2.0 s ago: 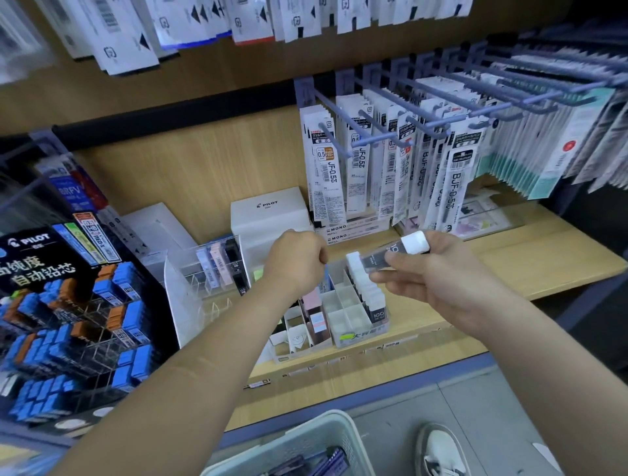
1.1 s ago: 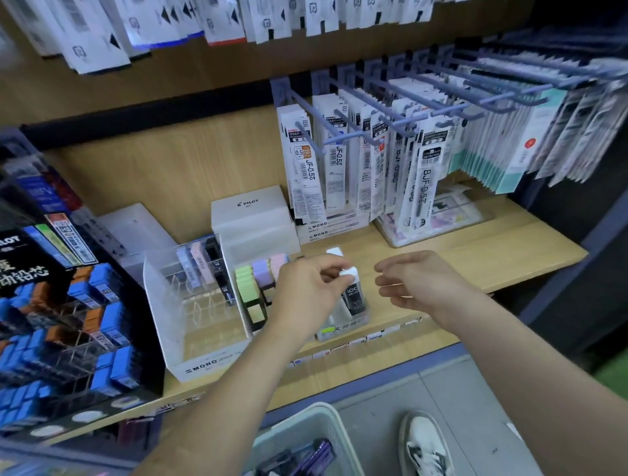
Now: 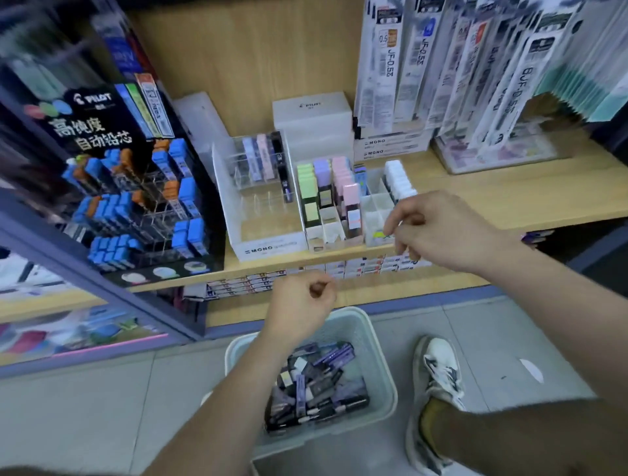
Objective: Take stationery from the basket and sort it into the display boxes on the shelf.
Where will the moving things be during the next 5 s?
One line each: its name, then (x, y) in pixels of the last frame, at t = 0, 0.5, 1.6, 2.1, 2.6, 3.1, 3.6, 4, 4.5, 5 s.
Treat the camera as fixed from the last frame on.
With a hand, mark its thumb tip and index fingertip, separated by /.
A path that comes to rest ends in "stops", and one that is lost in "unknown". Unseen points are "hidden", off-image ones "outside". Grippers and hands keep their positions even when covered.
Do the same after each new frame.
bunch of assorted lead cases: hidden hidden (327, 376) (305, 370) (296, 398) (314, 369) (310, 362) (298, 351) (275, 323) (285, 262)
purple holographic lead case: hidden hidden hidden hidden hidden hidden hidden (274, 367) (262, 343) (264, 262)
left hand: (329, 285)/(340, 288) (291, 408)/(286, 408) (298, 413)/(298, 405) (284, 371)/(291, 375) (302, 366)/(298, 369) (301, 380)/(308, 372) (303, 364)/(300, 355) (288, 324)/(288, 330) (248, 276)/(259, 289) (217, 172)/(239, 199)
right hand: (399, 230)/(385, 238) (332, 375)/(335, 369) (320, 381)/(328, 375) (303, 371)/(305, 365) (302, 397)/(292, 392) (312, 371)/(309, 369) (300, 356)/(297, 368) (281, 334)/(283, 349) (245, 328)/(260, 322) (242, 260)/(242, 246)

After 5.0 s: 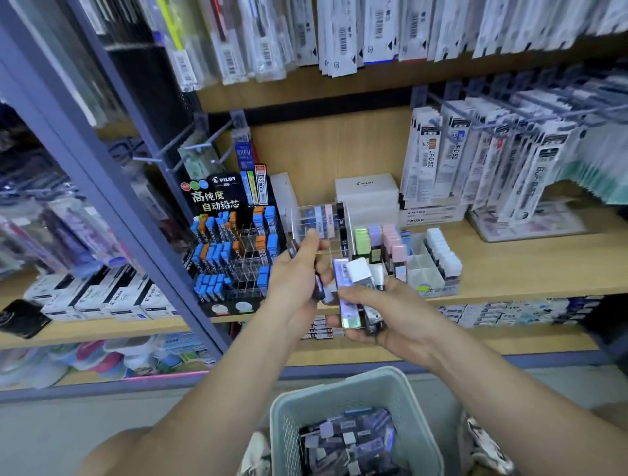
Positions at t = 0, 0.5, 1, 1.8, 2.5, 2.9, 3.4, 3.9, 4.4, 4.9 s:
bunch of assorted lead cases: (361, 294) (364, 252) (375, 246) (388, 242) (409, 233) (399, 243) (402, 243) (402, 238) (395, 239) (406, 220)
slim black lead case: hidden hidden (351, 234) (354, 234) (333, 220) (344, 230) (346, 240) hidden hidden hidden
purple holographic lead case: (346, 293) (353, 242) (365, 236) hidden hidden hidden hidden hidden hidden (428, 204)
left hand: (317, 231)/(330, 249) (345, 214)/(354, 221) (347, 230)/(355, 215) (337, 235)/(341, 227) (333, 219)/(330, 207) (343, 229)/(340, 218) (346, 238)/(349, 230) (364, 228)/(365, 227) (364, 242)/(372, 221) (392, 243)/(386, 249)
right hand: (332, 291)/(331, 281) (340, 247)/(335, 245) (355, 244)/(347, 241) (364, 239)/(368, 240) (389, 227)/(390, 229) (377, 240)/(377, 242) (378, 239)/(380, 238) (379, 236)/(380, 233) (376, 226)/(376, 228) (393, 198)/(393, 205)

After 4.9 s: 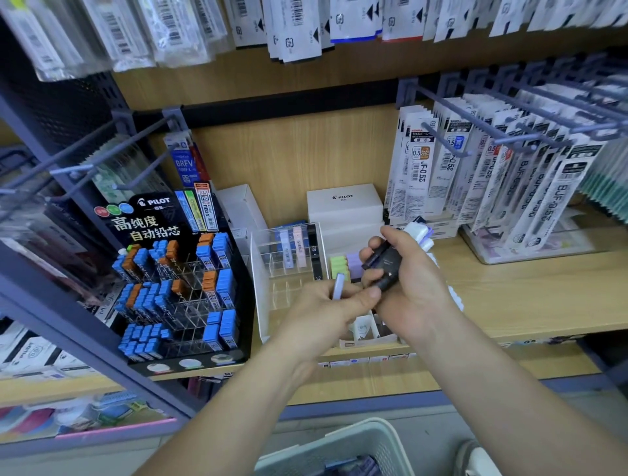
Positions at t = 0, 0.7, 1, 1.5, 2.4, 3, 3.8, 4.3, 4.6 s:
bunch of assorted lead cases: (394, 258) (383, 265) (381, 266) (399, 268) (403, 271) (401, 272) (369, 281) (431, 258) (457, 261)
slim light blue lead case: (339, 288) (312, 275) (290, 255) (292, 249) (304, 256) (307, 264) (331, 266) (326, 267) (335, 287)
slim black lead case: hidden (352, 284) (331, 278) (312, 264) (313, 276) (319, 282) stops
purple holographic lead case: (424, 238) (387, 238) (386, 243) (407, 248) (412, 250) (409, 250) (377, 258) (442, 231) (470, 222)
left hand: (378, 294)/(370, 306) (340, 267)/(338, 291) (318, 262)/(319, 259) (307, 253)/(307, 250) (314, 261)/(322, 251) (317, 270)/(319, 256) (321, 245)/(332, 236) (307, 249)/(317, 241) (325, 263)/(333, 257)
right hand: (377, 228)/(377, 239) (343, 267)/(348, 271) (344, 266)/(348, 270) (365, 272)/(370, 274) (368, 273)/(372, 274) (366, 271)/(372, 274) (333, 276)/(325, 276) (400, 260)/(396, 255) (425, 262)/(425, 259)

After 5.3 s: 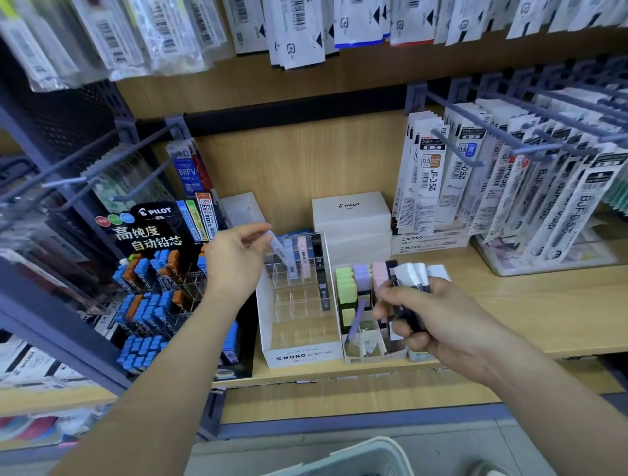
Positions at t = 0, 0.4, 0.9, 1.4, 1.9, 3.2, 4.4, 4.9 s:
bunch of assorted lead cases: (410, 291) (397, 289) (414, 282) (433, 275) (466, 266) (496, 268) (467, 275) (426, 275)
slim light blue lead case: (279, 248) (288, 254) stops
purple holographic lead case: (357, 320) (357, 320) (357, 320) (368, 323) (357, 308) (415, 286) (422, 301) hidden
slim black lead case: hidden hidden (395, 275) (412, 268) (444, 258) (467, 257) (434, 276) (298, 264)
left hand: (268, 235)/(270, 225) (279, 238)/(281, 229) (282, 247)/(288, 238) (373, 334)/(342, 347) (342, 313)/(331, 323) (412, 265)/(413, 263) (414, 261)/(419, 251) (286, 250)/(287, 237)
right hand: (378, 294)/(375, 298) (366, 298)/(358, 293) (380, 278)/(380, 281) (396, 271)/(399, 279) (435, 261)/(434, 267) (460, 265)/(459, 266) (425, 282)/(429, 277) (395, 270)/(384, 273)

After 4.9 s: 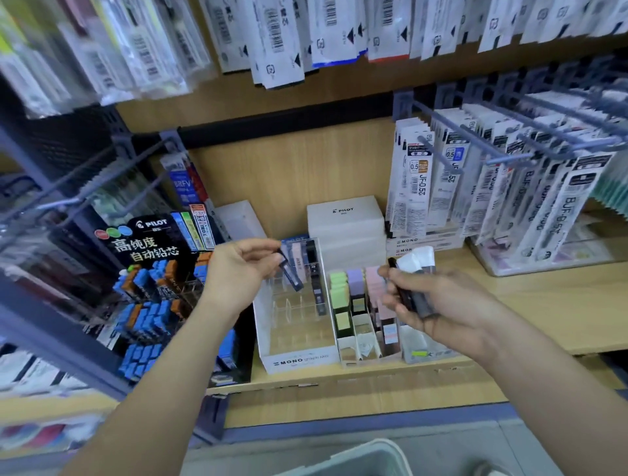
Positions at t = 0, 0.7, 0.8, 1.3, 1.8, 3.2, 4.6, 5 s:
bunch of assorted lead cases: (414, 280) (393, 284) (394, 285) (386, 291) (384, 290) hidden hidden hidden
slim black lead case: (289, 272) (320, 320) (322, 324) (323, 327) (322, 332) hidden hidden hidden
slim black lead case: (401, 284) (375, 287) (376, 287) (358, 296) (337, 289) (324, 338) stops
white-capped grey lead case: hidden hidden hidden hidden hidden (367, 308) (416, 275) (413, 285)
white-capped grey lead case: hidden hidden hidden hidden hidden (392, 293) (488, 289) (478, 290)
left hand: (278, 257)/(280, 245) (320, 311)/(323, 303) (321, 315)/(324, 307) (319, 302)/(322, 303) (316, 285)/(312, 273) (343, 272)/(349, 289) (420, 264)/(416, 254) (418, 271)/(414, 265)
right hand: (384, 276)/(374, 279) (365, 282)/(362, 293) (364, 283)/(363, 292) (356, 297)/(360, 297) (351, 289)/(352, 293) (359, 291)/(351, 304) (485, 271)/(484, 264) (475, 274)/(480, 266)

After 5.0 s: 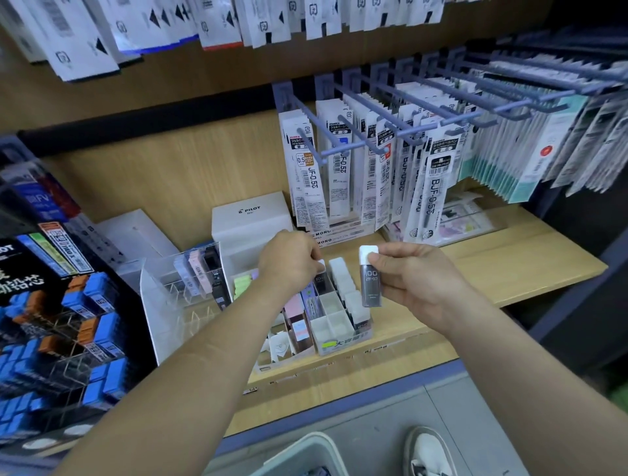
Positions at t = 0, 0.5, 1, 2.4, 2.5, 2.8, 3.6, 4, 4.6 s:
white-capped grey lead case: (370, 276) (353, 276) (327, 287) (323, 281) (323, 281) (323, 280) (312, 295) hidden hidden
left hand: (325, 263)/(321, 258) (346, 246)/(347, 248) (328, 272)/(327, 270) (325, 278)/(326, 267) (326, 274)/(327, 264) (319, 256)/(324, 256) outside outside outside
right hand: (366, 261)/(368, 253) (346, 260)/(352, 255) (370, 263)/(364, 258) (350, 299)/(353, 287) (350, 301)/(352, 288) (351, 301)/(353, 291) (278, 448)/(281, 455) outside outside

